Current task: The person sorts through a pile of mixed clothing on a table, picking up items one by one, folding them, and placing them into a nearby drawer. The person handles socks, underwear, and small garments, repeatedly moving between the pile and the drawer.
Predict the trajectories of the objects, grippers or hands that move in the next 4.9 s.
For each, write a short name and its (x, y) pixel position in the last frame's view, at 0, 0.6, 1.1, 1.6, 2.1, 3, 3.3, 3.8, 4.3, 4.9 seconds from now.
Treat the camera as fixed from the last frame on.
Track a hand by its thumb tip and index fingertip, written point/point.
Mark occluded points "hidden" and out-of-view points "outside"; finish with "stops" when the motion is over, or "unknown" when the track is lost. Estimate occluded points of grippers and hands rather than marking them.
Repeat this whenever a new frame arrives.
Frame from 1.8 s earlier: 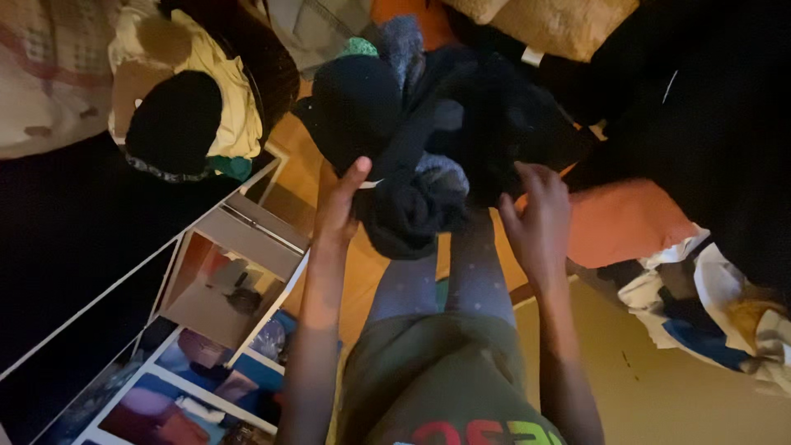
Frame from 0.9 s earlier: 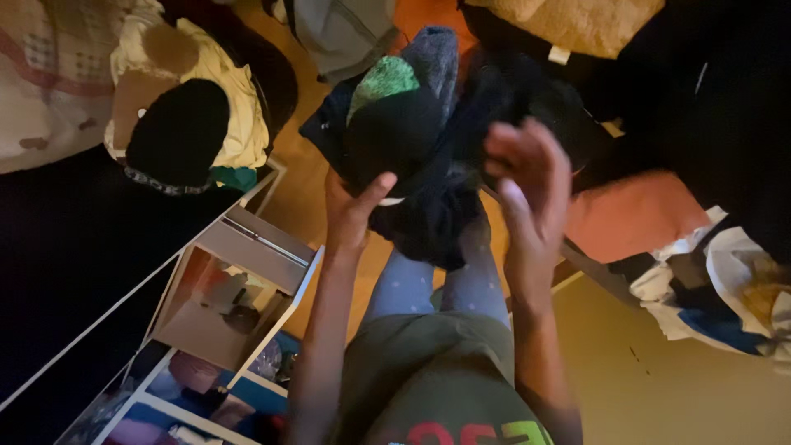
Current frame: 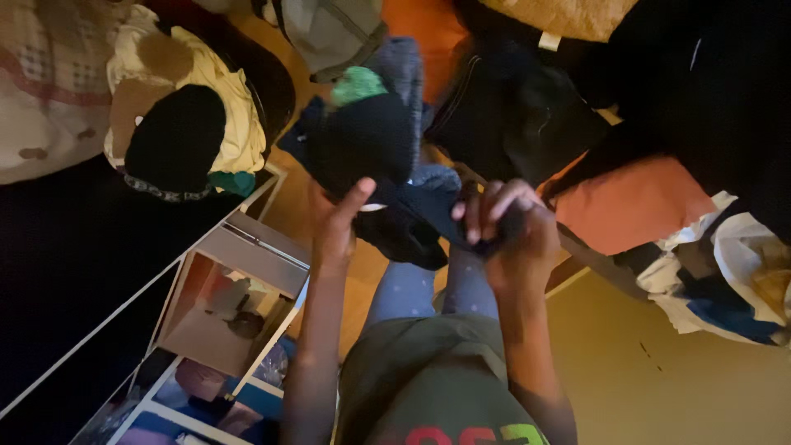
bundle of dark, grey and green socks: (383, 148) (414, 155) (434, 152) (439, 169) (454, 177) (442, 165) (455, 171) (380, 165) outside (367, 60)
left hand: (370, 181)/(353, 150) (417, 228)/(347, 160) (404, 212)/(403, 187) (400, 220)/(389, 174) (425, 226)/(417, 170) (494, 263)/(512, 235) (398, 178)/(415, 146) (401, 219)/(364, 140) (404, 28)/outside (485, 155)/(488, 106)
right hand: (530, 193)/(496, 210) (494, 175)/(475, 147) (458, 192)/(484, 141) (495, 170)/(491, 157) (503, 177)/(483, 161) (490, 181)/(472, 167) (483, 175)/(464, 162) (405, 171)/(404, 143) (486, 133)/(527, 101) (721, 54)/(705, 52)

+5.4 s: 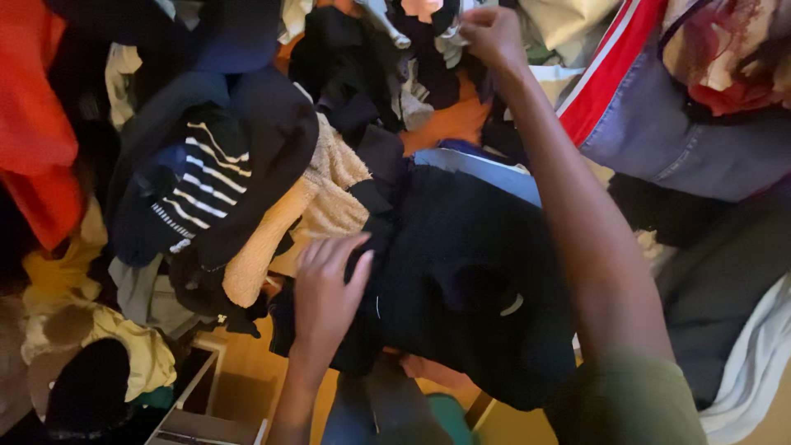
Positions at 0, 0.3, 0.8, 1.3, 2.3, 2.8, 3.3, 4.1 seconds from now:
light blue-grey sock: (386, 25) (386, 25) (341, 67) outside outside outside outside outside
white sock with black stripes: (454, 40) (560, 67) (563, 189) (421, 26) stops
left hand: (369, 255)/(362, 234) (423, 139)/(408, 110) (280, 117)/(299, 102) outside outside outside outside outside
right hand: (462, 26)/(459, 21) (593, 86)/(609, 61) (592, 204)/(596, 191) (517, 431)/(532, 391) outside outside outside outside

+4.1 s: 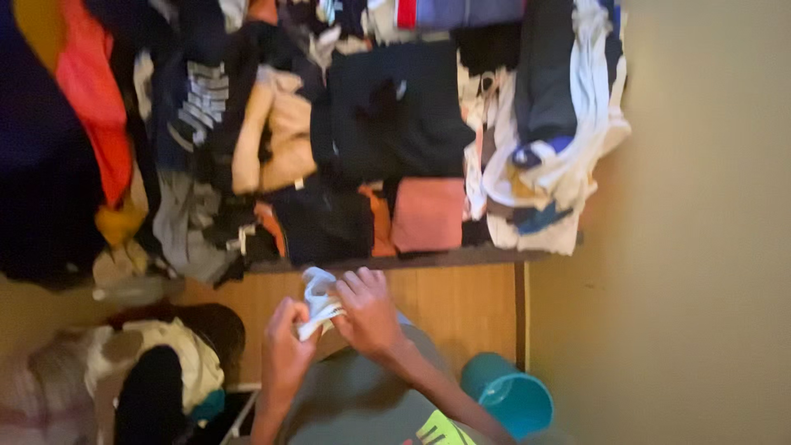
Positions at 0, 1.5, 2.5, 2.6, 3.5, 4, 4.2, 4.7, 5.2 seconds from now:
light blue-grey sock: (320, 300) (289, 23) (329, 42) (327, 46) (336, 50) (338, 57) (347, 64) (339, 9) (343, 26)
mint green sock: (390, 58) (390, 58) outside outside outside outside stops
left hand: (319, 315)/(307, 315) (288, 52)/(286, 41) (325, 78)/(329, 71) (324, 81)/(329, 73) (333, 86)/(336, 79) (334, 90)/(340, 88) (345, 92)/(351, 91) (330, 37)/(330, 32) (327, 52)/(328, 50)
right hand: (335, 308)/(334, 287) outside outside outside outside outside outside outside (363, 1)/outside

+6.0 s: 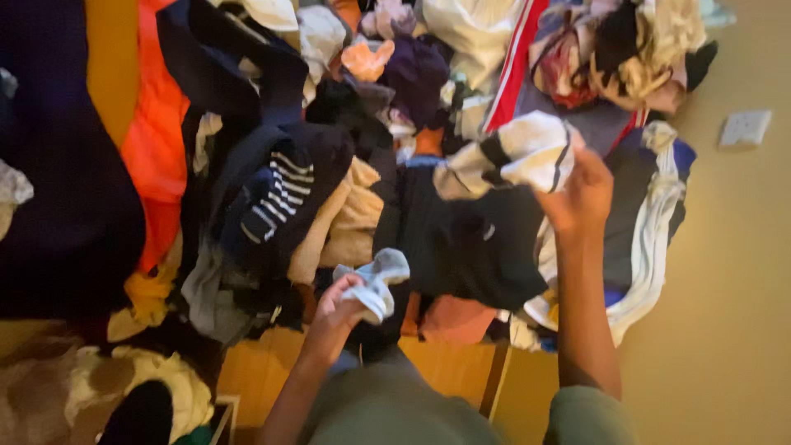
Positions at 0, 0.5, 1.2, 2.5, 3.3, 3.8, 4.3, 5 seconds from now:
light blue-grey sock: (376, 282) (363, 275) (374, 239) (407, 239) stops
white sock with black stripes: (513, 155) (596, 200) (530, 219) (557, 242) (550, 218) (540, 329) (404, 357) (362, 406)
white sock with black stripes: (402, 133) (402, 133) (402, 133) (475, 315) (620, 373) (571, 398) (418, 428) outside
left hand: (361, 292)/(364, 283) (339, 297)/(350, 283) (364, 266)/(348, 241) (442, 242)/(469, 228) (582, 183)/(586, 155) (551, 415)/(549, 378) (434, 431)/(438, 431) (335, 359)/(349, 355)
right hand: (581, 142)/(557, 114) (656, 211)/(635, 166) (515, 274)/(536, 248) (467, 364)/(469, 354) (627, 385)/(624, 365) (535, 367)/(544, 339) (427, 398)/(433, 358) (389, 426)/(374, 387)

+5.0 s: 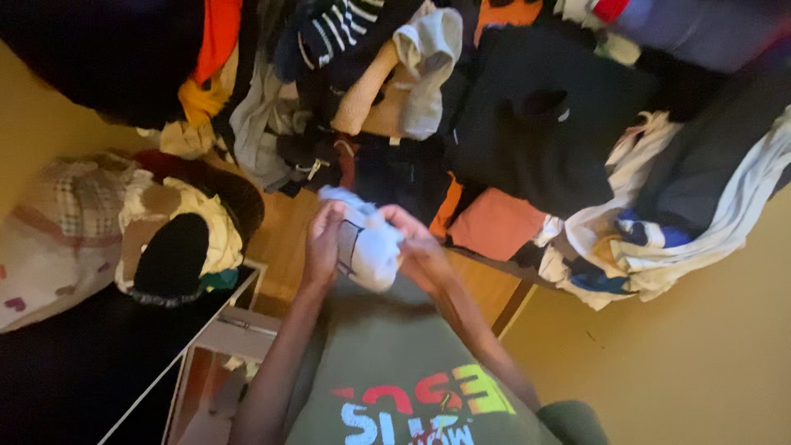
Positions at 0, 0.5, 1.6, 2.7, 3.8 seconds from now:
white sock with black stripes: (366, 245) (433, 251) (509, 238) (539, 256) (527, 437)
white sock with black stripes: (368, 250) (436, 250) (514, 234) (544, 256) (534, 440)
left hand: (340, 207)/(353, 211) (418, 203)/(436, 215) (513, 251)/(517, 231) (494, 256)/(497, 245) (519, 334)/(541, 326)
right hand: (394, 252)/(379, 223) (469, 235)/(460, 218) (473, 245)/(480, 221) (557, 237)/(544, 230) outside/(545, 427)

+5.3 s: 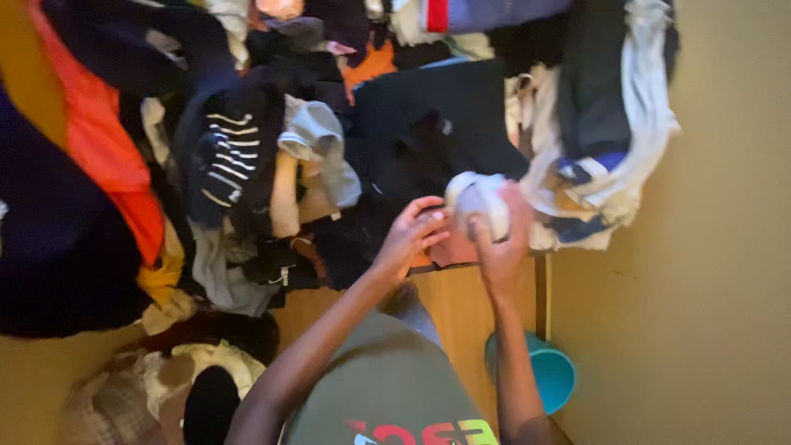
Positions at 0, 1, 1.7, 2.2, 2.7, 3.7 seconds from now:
white sock with black stripes: (478, 206) (514, 152) stops
white sock with black stripes: (478, 206) (514, 152) stops
black sock with thin white stripes: (231, 157) (231, 157) (231, 157) (231, 157) (353, 140) (397, 224)
black sock with thin white stripes: hidden outside (441, 30) outside (445, 107) (391, 217)
left hand: (436, 213)/(436, 199) (428, 101)/(434, 98) (435, 122)/(441, 119) (417, 126)/(424, 124) (366, 151)/(364, 142) (389, 244)/(390, 254)
right hand: (476, 215)/(500, 189) (435, 13)/(433, 3) (433, 35)/(433, 36) outside (461, 120)/(458, 110) (406, 261)/(399, 227)

